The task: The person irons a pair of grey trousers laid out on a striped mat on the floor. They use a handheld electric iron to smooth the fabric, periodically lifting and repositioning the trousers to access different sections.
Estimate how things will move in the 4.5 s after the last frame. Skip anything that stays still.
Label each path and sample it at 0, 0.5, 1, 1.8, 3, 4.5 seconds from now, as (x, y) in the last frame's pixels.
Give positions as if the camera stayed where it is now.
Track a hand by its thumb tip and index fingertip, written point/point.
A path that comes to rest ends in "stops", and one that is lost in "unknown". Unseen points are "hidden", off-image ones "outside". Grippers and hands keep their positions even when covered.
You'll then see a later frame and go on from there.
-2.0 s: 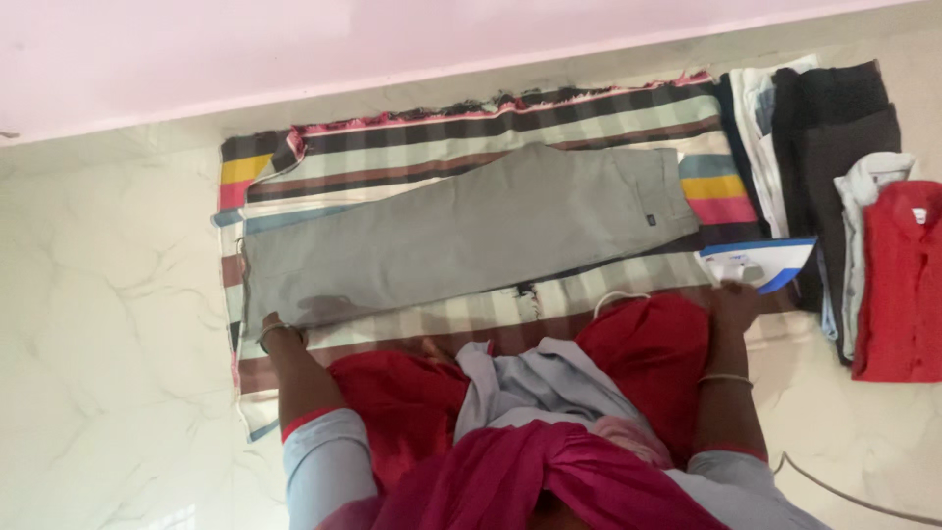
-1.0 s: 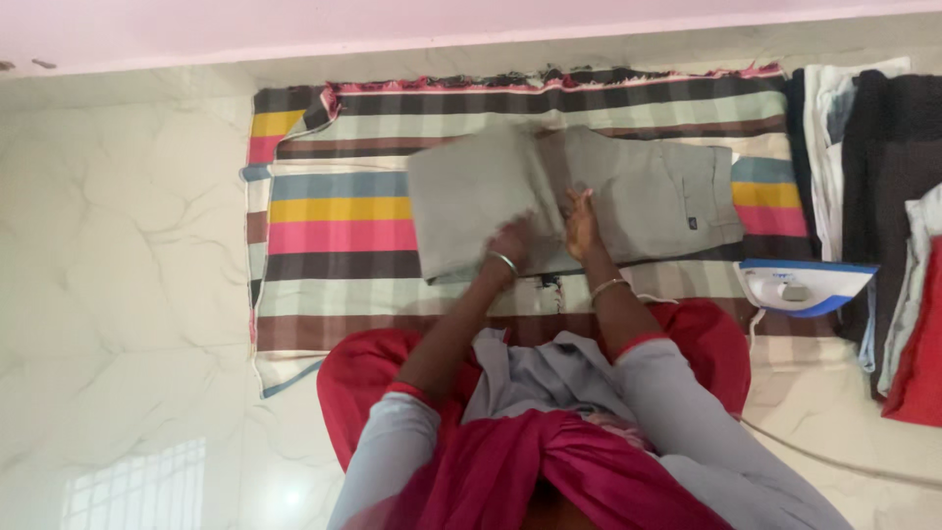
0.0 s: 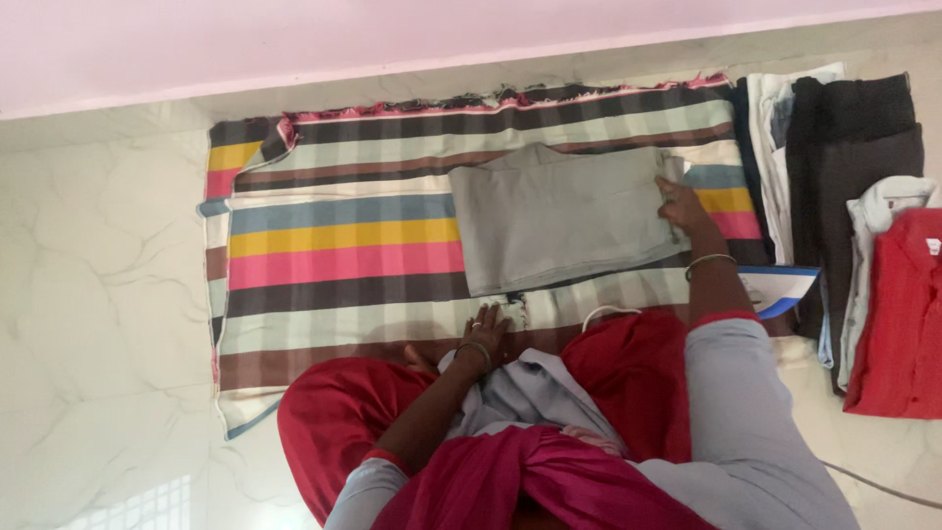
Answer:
blue and white electric iron: (768, 289) (768, 289) (768, 289) (637, 202) (641, 211) (591, 204)
left hand: (507, 354)/(507, 318) (492, 315)/(493, 275) (481, 275)/(465, 251) (467, 263)/(471, 220) (484, 290)/(470, 228) (477, 289)/(471, 230)
right hand: (655, 210)/(648, 167) (634, 196)/(658, 159) (711, 247)/(744, 236) (644, 219)/(665, 194) (643, 202)/(653, 168) (594, 203)/(602, 168)

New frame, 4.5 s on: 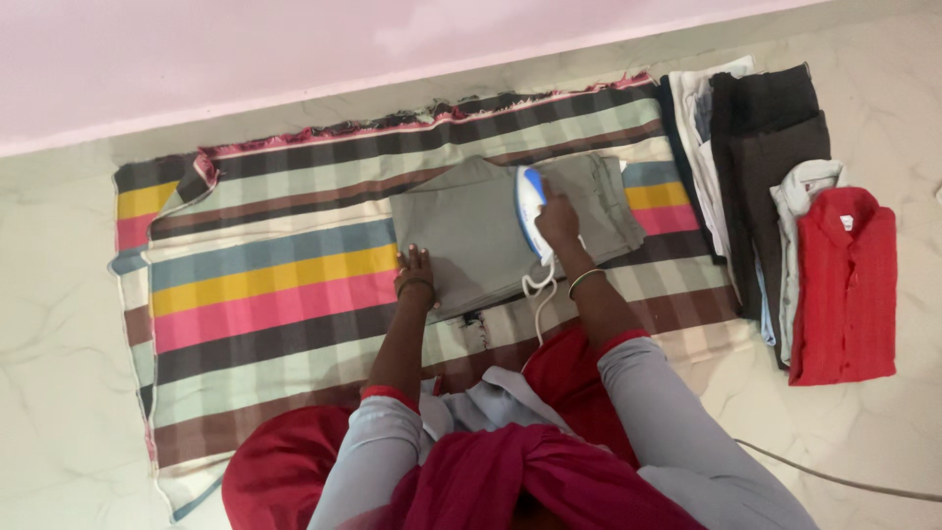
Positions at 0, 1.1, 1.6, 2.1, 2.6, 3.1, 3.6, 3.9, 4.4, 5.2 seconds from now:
blue and white electric iron: (536, 211) (566, 195) (576, 235) (572, 198) (508, 251) (473, 223) (433, 272) (419, 233) (434, 273) (545, 219)
left hand: (435, 307)/(422, 248) (457, 301)/(435, 265) (456, 303)/(434, 269) (464, 326)/(432, 281) (458, 326)/(431, 285) (452, 344)/(434, 302) (453, 344)/(425, 304) (454, 352)/(427, 308) (413, 291)/(409, 270) (418, 292)/(406, 270)
right hand: (539, 209)/(542, 174) (569, 211)/(582, 172) (580, 244)/(590, 204) (575, 209)/(590, 168) (519, 268)/(520, 226) (475, 232)/(478, 192) (444, 287)/(438, 246) (423, 246)/(423, 204) (441, 286)/(440, 242) (551, 234)/(557, 195)

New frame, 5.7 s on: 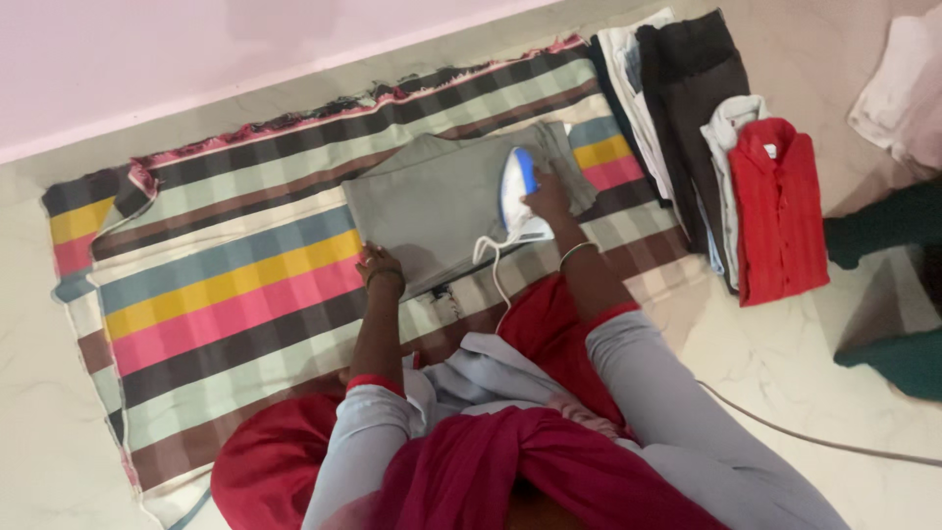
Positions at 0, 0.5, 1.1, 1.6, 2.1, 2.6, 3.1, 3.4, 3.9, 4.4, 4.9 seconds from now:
blue and white electric iron: (521, 190) (471, 209) (448, 235) (481, 219) (540, 194) (450, 243) (539, 193) (458, 215) (512, 152) (515, 193) (521, 165)
left hand: (392, 268)/(379, 247) (499, 316)/(497, 307) (435, 305)/(428, 293) (406, 302)/(399, 268) (406, 306)/(397, 266) (404, 307)/(397, 266) (402, 307)/(395, 267) (405, 316)/(396, 271) (410, 332)/(395, 274) (407, 313)/(393, 271) (412, 310)/(395, 279)
right hand: (517, 197)/(526, 161) (477, 220)/(478, 181) (453, 242)/(457, 214) (497, 229)/(490, 193) (540, 205)/(544, 169) (468, 248)/(456, 216) (542, 200)/(544, 166) (476, 223)/(465, 194) (523, 161)/(522, 136) (518, 200)/(524, 161) (522, 170)/(527, 133)

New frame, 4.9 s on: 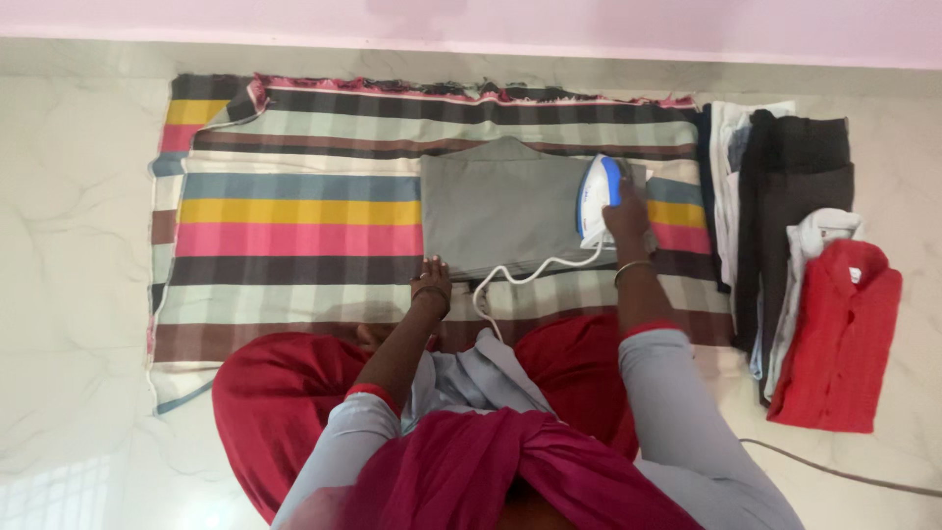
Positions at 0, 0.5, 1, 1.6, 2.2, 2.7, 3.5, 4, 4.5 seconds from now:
blue and white electric iron: (602, 199) (521, 213) (457, 202) (471, 213) (560, 197) (596, 194) (607, 188) (554, 225) (512, 201)
left hand: (448, 293)/(443, 259) (442, 295)/(442, 257) (434, 269)/(429, 240) (438, 269)/(436, 230) stops
right hand: (601, 204)/(620, 171) (521, 224)/(534, 189) (457, 215)/(463, 178) (475, 231)/(485, 193) (572, 208)/(576, 181) (598, 201)/(614, 170) (606, 195)/(627, 161) (552, 231)/(567, 201) (512, 208)/(524, 173)

